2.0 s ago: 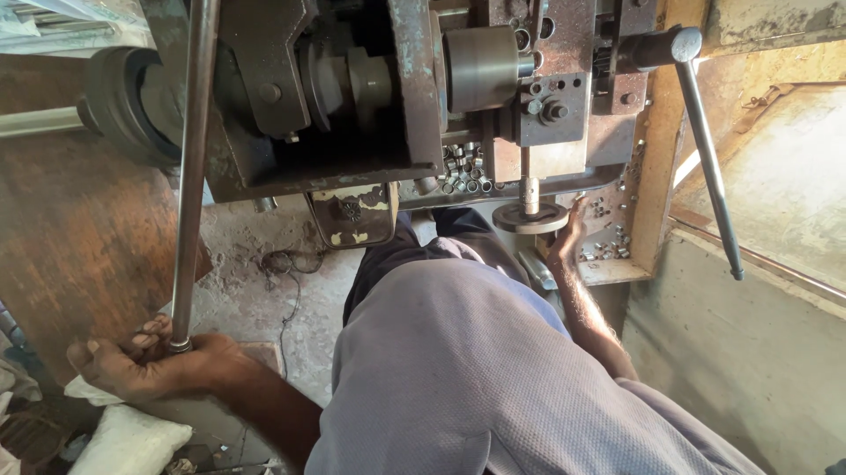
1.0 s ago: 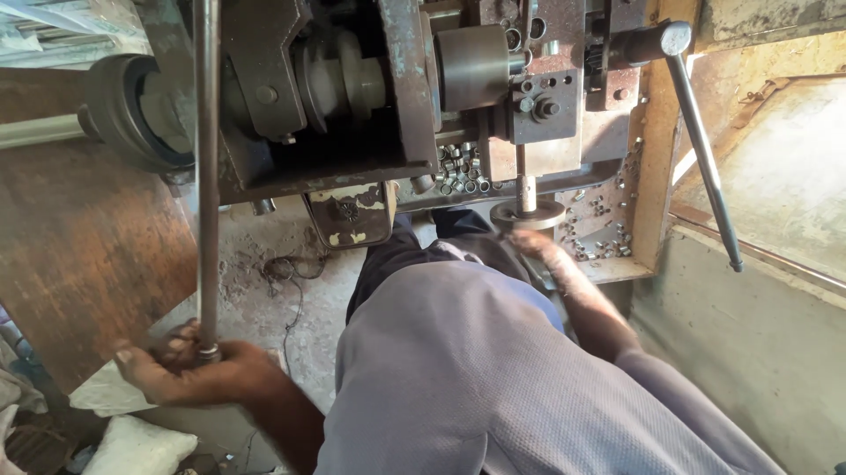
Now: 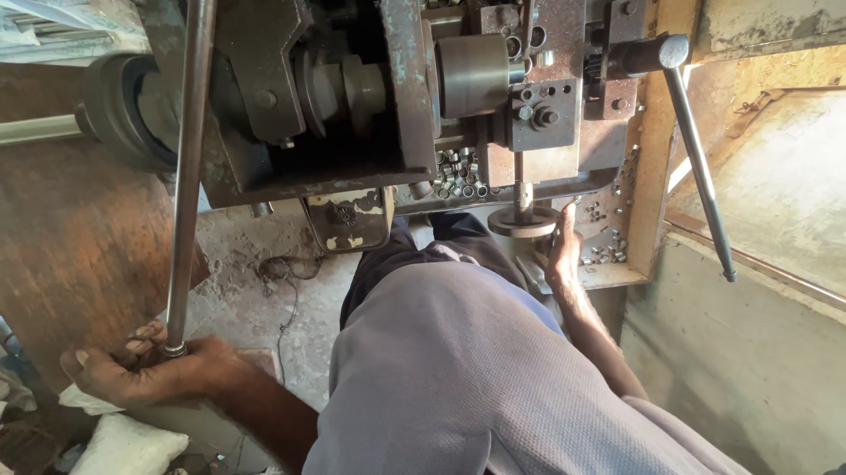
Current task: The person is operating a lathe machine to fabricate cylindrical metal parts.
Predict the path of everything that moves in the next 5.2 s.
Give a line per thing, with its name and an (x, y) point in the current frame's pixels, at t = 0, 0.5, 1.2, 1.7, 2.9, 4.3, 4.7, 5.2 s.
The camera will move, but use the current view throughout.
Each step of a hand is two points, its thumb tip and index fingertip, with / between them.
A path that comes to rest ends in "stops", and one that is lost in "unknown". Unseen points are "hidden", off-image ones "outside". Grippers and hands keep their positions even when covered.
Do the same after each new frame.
long steel lever with knob end: (188, 168) (187, 169) (195, 170) (191, 167) (204, 177) stops
left hand: (116, 358)/(90, 345) (124, 361)/(103, 340) (111, 365)/(91, 339) (137, 345)/(101, 344) (113, 368)/(112, 334) (135, 353)/(113, 340) (116, 367)/(100, 339) (114, 366)/(94, 334)
right hand: (571, 210)/(543, 220) (581, 204)/(544, 207) (542, 243)/(531, 235) (501, 249)/(500, 244) (580, 209)/(547, 218) (535, 242)/(525, 237) (543, 230)/(525, 239) (583, 205)/(549, 214)

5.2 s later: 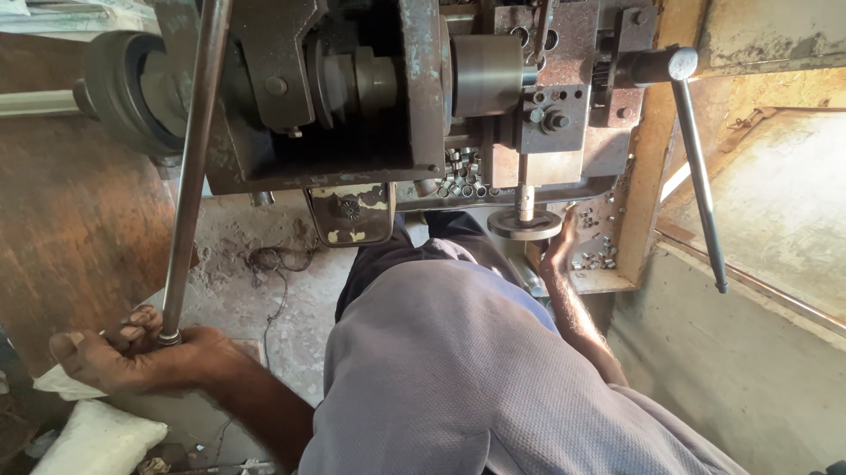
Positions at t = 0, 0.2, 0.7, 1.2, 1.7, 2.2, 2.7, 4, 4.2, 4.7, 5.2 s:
long steel lever with knob end: (193, 162) (191, 164) (197, 163) (219, 166) (196, 162) (198, 164) (193, 162) stops
left hand: (91, 354)/(70, 320) (87, 350)/(64, 326) (91, 341)/(72, 319) (156, 337)/(136, 325) (127, 332)/(101, 324) (110, 343)/(88, 320) (93, 350)/(78, 320) (125, 338)/(82, 329) (118, 340)/(86, 324) (79, 349)/(61, 322) (91, 353)/(73, 325)
right hand: (575, 210)/(541, 217) (576, 210)/(541, 216) (513, 237)/(506, 233) (513, 226)/(505, 218) (529, 230)/(525, 223) (579, 213)/(549, 215) (579, 210)/(543, 212) (539, 237)/(530, 232) (527, 225)/(523, 218) (576, 211)/(543, 218) (582, 209)/(539, 216)

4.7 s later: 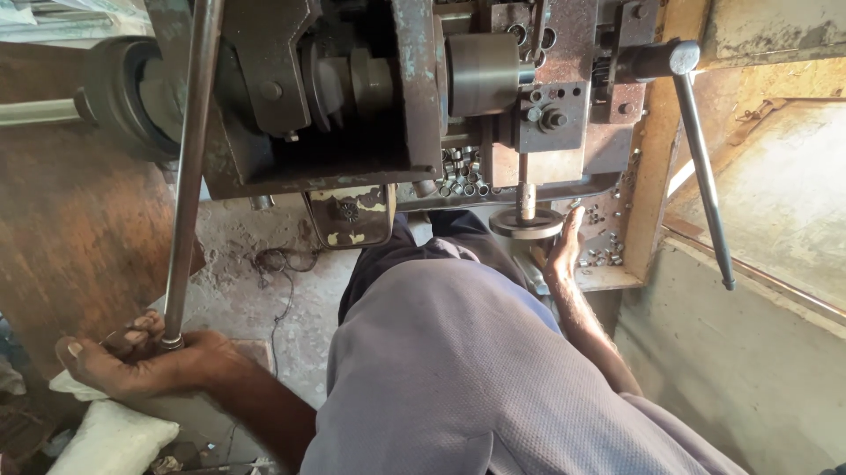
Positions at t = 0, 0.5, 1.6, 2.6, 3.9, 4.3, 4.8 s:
long steel lever with knob end: (190, 165) (192, 165) (206, 165) (195, 164) (208, 164) (196, 164) (196, 160)
left hand: (83, 354)/(67, 328) (95, 358)/(78, 330) (109, 355)/(99, 324) (92, 353)/(80, 329) (153, 343)/(135, 328) (124, 328)/(93, 334) (131, 320)/(94, 328)
right hand: (580, 210)/(547, 217) (586, 208)/(543, 215) (513, 232)/(511, 221) (580, 208)/(550, 211) (512, 225)/(508, 216) (541, 235)/(537, 231) (578, 214)/(551, 216)

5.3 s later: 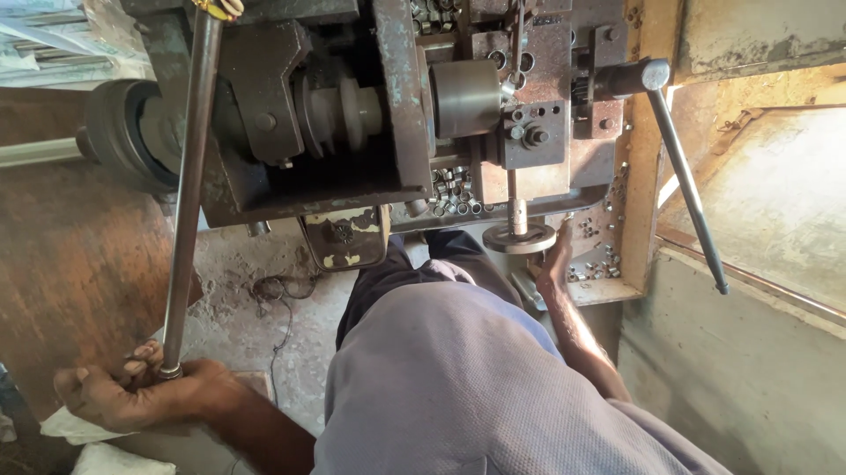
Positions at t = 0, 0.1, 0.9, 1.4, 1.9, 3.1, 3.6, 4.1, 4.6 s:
long steel lever with knob end: (189, 191) (194, 190) (207, 193) (189, 193) (187, 197) (193, 200) (195, 194) (187, 204) (188, 198)
left hand: (129, 356)/(94, 362) (128, 351)/(93, 359) (151, 363)/(119, 364) (109, 374)/(86, 360) (120, 364)/(90, 364) (110, 371)/(91, 357) (95, 378)/(76, 361) (78, 379)/(50, 376) (60, 393)/(50, 379)
right hand: (571, 225)/(540, 230) (566, 231)/(534, 236) (508, 242)/(499, 237) (531, 250)/(525, 236) (565, 227)/(535, 236) (524, 259)/(512, 260) (495, 254)/(490, 251) (522, 241)/(515, 245) (555, 215)/(546, 207)

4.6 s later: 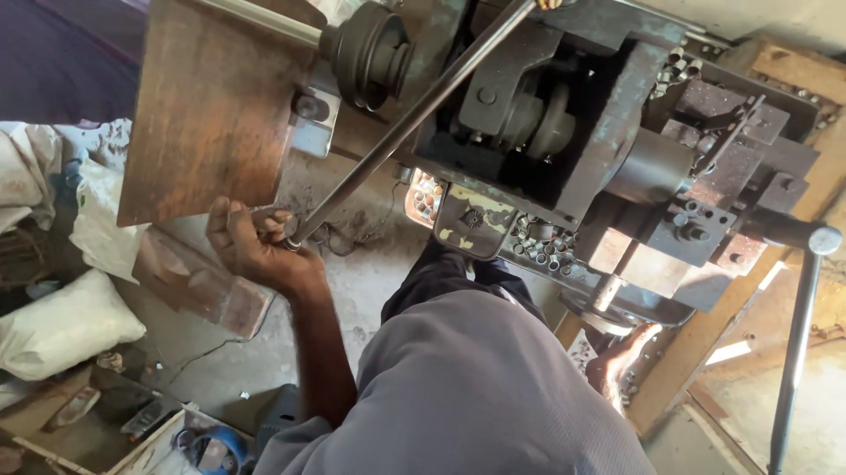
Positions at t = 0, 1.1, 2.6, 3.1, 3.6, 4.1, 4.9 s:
long steel lever with knob end: (412, 121) (423, 123) (405, 117) (411, 118) (420, 119) (457, 127) (550, 162)
round metal handwheel: (599, 314) (607, 320) (609, 317) (617, 313) (609, 313) stops
left hand: (235, 211)/(229, 197) (287, 218)/(277, 200) (271, 224)/(268, 204) (266, 214)/(261, 193) (273, 214)/(269, 203) (351, 233)/(295, 186) (463, 327)/(447, 243)
right hand: (649, 316)/(636, 305) (566, 332)/(564, 322) (667, 332)/(627, 320) (623, 319)/(597, 316) (594, 340)/(578, 332) (589, 312)/(584, 316) (586, 331)/(590, 319)

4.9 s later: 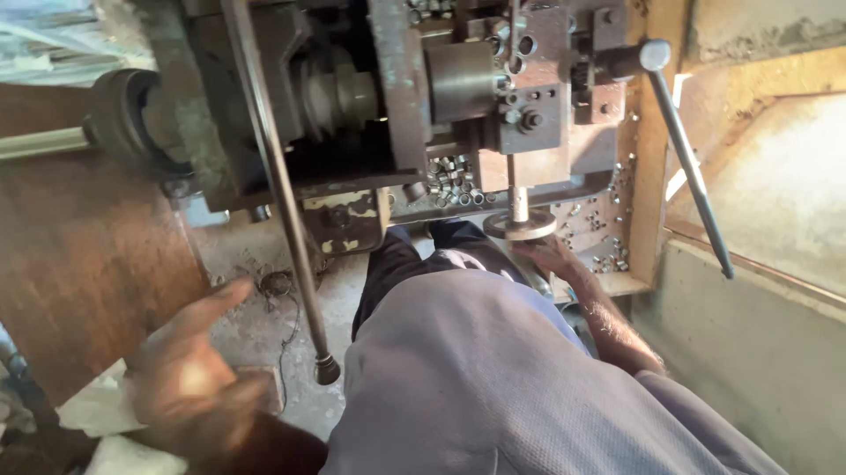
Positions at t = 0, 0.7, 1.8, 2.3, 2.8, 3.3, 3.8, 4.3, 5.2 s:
long steel lever with knob end: (279, 182) (284, 159) (289, 207) (288, 197) (294, 204) (294, 207) (295, 206) (286, 194) (278, 159)
small cut metal ring: (526, 45) (526, 45) (544, 43) (600, 141) (529, 205) (522, 206) (516, 216) hidden hidden
left hand: (280, 389)/(211, 326) (350, 312)/(339, 281) (322, 321)/(318, 316) (326, 313)/(322, 311) (329, 316)/(326, 311) (329, 314)/(325, 314) (324, 315)/(321, 314) (313, 308)/(306, 309) (334, 309)/(307, 281)
right hand: (516, 247)/(515, 234) (508, 272)/(511, 276) (565, 40)/(544, 34) (596, 153)/(617, 137) (532, 228)/(552, 165) (542, 211)/(514, 197) (540, 211)/(520, 220) (460, 246)/(464, 240) (656, 96)/(668, 73)

